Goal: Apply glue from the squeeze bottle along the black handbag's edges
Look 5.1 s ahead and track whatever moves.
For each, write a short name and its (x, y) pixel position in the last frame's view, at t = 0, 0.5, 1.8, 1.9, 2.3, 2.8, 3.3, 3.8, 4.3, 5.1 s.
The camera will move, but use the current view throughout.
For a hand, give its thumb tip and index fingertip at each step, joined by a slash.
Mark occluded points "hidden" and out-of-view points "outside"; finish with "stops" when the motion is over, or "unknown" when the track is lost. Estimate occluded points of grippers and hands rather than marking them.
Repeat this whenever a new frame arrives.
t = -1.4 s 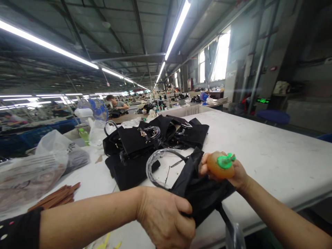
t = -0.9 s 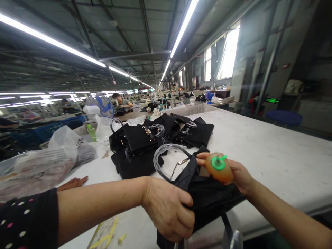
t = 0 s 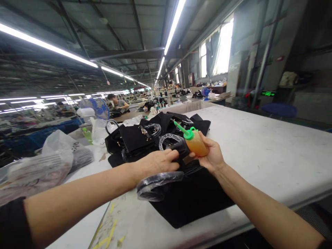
black handbag with plastic-wrapped handles: (189, 190) (185, 196) (179, 209) (181, 209) (179, 201) (169, 200) (156, 200) (152, 201) (150, 202) (162, 203)
glue squeeze bottle with green nozzle: (196, 143) (192, 148) (186, 151) (187, 151) (194, 151) (186, 161) (181, 165) (190, 171) (206, 183) (239, 203)
left hand: (174, 170)/(172, 170) (183, 194)/(190, 181) (184, 219)/(195, 223) (181, 225)/(200, 223) (178, 213)/(175, 213) (166, 173)/(164, 174) (170, 183)/(169, 170) (155, 171)/(155, 172) (159, 178)/(156, 178) (179, 171)/(177, 172)
right hand: (198, 131)/(193, 135) (194, 136)/(190, 138) (187, 141)/(183, 141) (189, 143)/(185, 142) (195, 142)/(192, 143) (189, 149)/(185, 150) (184, 156)/(181, 155) (191, 162)/(187, 162) (208, 174)/(206, 172) (240, 192)/(232, 190)

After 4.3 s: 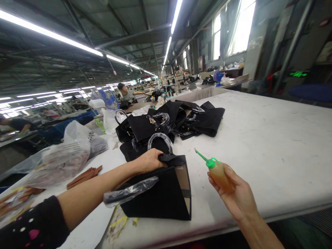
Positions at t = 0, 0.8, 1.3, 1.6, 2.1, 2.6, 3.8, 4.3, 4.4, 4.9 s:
black handbag with plastic-wrapped handles: (160, 192) (172, 193) (186, 204) (187, 203) (186, 204) (185, 203) (185, 204) stops
glue squeeze bottle with green nozzle: (221, 176) (262, 201) (286, 215) (268, 201) (263, 202) (262, 195) (263, 204) (266, 224) (264, 215) (265, 221)
left hand: (168, 168)/(166, 168) (189, 162)/(187, 163) (207, 173)/(211, 175) stops
right hand: (224, 167)/(221, 164) (265, 190)/(251, 185) (279, 209)/(279, 199) (263, 198)/(265, 191) (257, 197)/(258, 191) (258, 192)/(260, 187) (260, 203)/(261, 196) (261, 222)/(258, 210) (262, 218)/(260, 207) (263, 223)/(260, 212)

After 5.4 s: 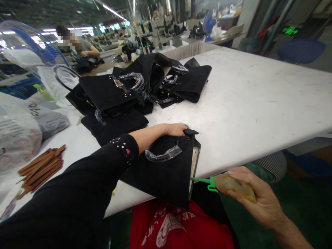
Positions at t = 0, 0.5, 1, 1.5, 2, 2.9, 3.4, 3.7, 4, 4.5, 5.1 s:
black handbag with plastic-wrapped handles: (162, 170) (157, 161) (159, 159) (159, 161) (157, 165) (156, 165) (154, 165) (155, 166) (154, 166) (154, 168) (153, 170)
glue squeeze bottle with green nozzle: (233, 187) (226, 175) (223, 163) (223, 163) (220, 160) (222, 168) (221, 168) (222, 169) (223, 175) (223, 169) (223, 167)
left hand: (185, 140)/(187, 141) (179, 126)/(176, 127) (162, 133)/(167, 135) (164, 135)/(169, 136) (161, 145)/(166, 148) (162, 154)/(165, 155) (161, 154)/(165, 156) (160, 154)/(165, 156) (160, 155)/(165, 156) (157, 157)/(164, 158) (159, 157)/(162, 159)
right hand: (229, 189)/(228, 179) (225, 177)/(221, 167) (221, 164)/(220, 155) (219, 162)/(218, 156) (217, 160)/(219, 155) (217, 166)/(217, 162) (219, 169)/(218, 163) (220, 171)/(219, 164) (220, 177)/(219, 171) (218, 167)/(218, 160) (217, 165)/(218, 158)

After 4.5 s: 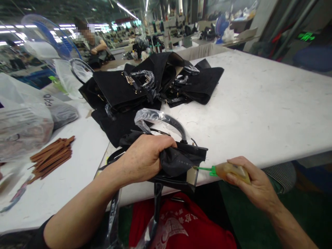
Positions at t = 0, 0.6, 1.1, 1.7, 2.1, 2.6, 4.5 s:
black handbag with plastic-wrapped handles: (164, 166) (163, 168) (162, 169) (158, 182) (157, 185) (156, 185) hidden
glue squeeze bottle with green nozzle: (232, 173) (233, 171) (231, 184) (231, 184) (233, 193) (235, 184) (231, 189)
left hand: (167, 155)/(174, 157) (170, 156)/(173, 157) (170, 159)/(173, 160) (166, 175)/(173, 176) (166, 184)/(179, 175) (163, 188)/(169, 178) unknown
right hand: (227, 171)/(227, 164) (227, 168)/(227, 162) (227, 181)/(225, 174) (228, 184)/(227, 176) (228, 191)/(226, 183) (232, 186)/(234, 175) (229, 186)/(229, 179)

